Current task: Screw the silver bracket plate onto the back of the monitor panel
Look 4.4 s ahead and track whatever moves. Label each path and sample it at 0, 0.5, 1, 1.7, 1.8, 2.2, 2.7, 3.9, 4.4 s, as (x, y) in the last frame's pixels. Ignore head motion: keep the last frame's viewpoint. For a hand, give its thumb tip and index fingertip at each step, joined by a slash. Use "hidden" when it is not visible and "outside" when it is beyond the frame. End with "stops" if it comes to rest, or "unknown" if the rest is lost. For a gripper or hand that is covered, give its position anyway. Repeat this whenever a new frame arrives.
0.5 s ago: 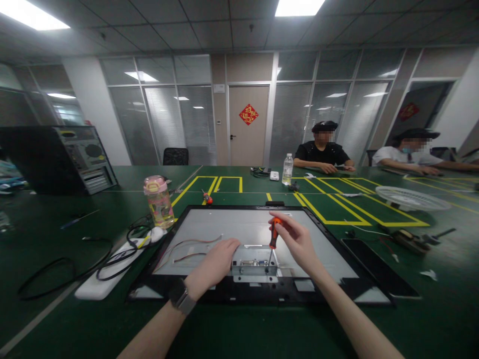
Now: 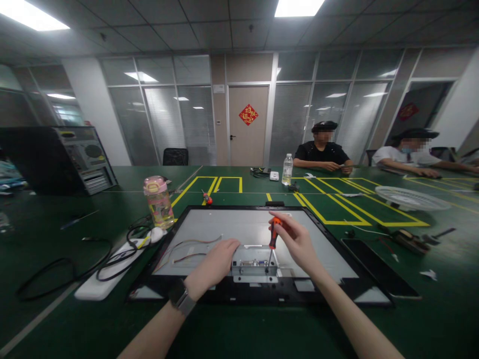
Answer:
orange and black screwdriver: (273, 240) (274, 240) (272, 240) (264, 240) (261, 242) (260, 243) (259, 244) (253, 245) (256, 247)
right hand: (275, 225)/(269, 215) (281, 221)/(270, 218) (277, 224)/(267, 214) (270, 227)/(272, 215) (266, 230)/(268, 217) (265, 230)/(266, 219) (264, 232)/(265, 220) (259, 235)/(254, 222) (260, 233)/(257, 225)

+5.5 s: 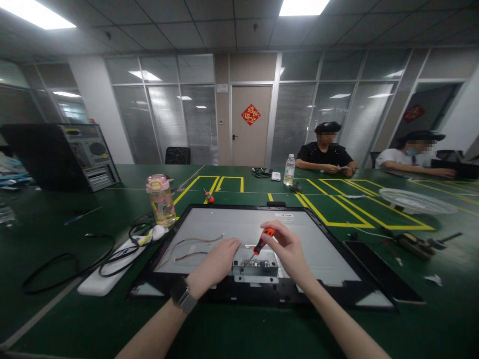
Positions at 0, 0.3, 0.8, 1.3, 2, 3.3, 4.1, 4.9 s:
right hand: (264, 234)/(261, 228) (268, 231)/(261, 218) (267, 232)/(262, 228) (268, 235)/(262, 233) (267, 234)/(259, 226) (268, 232)/(261, 224) (267, 236)/(262, 230) (270, 232)/(263, 228)

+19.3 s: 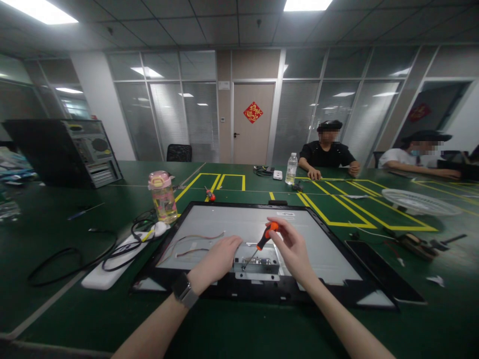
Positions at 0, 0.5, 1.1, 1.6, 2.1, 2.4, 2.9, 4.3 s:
orange and black screwdriver: (261, 243) (261, 243) (262, 243) (262, 244) (261, 244) (260, 243) (259, 243) (274, 238)
right hand: (271, 231)/(269, 219) (272, 230)/(267, 218) (274, 229)/(267, 218) (269, 231)/(266, 221) (271, 233)/(266, 220) (272, 232)/(267, 219) (269, 234)/(265, 219) (277, 225)/(281, 209)

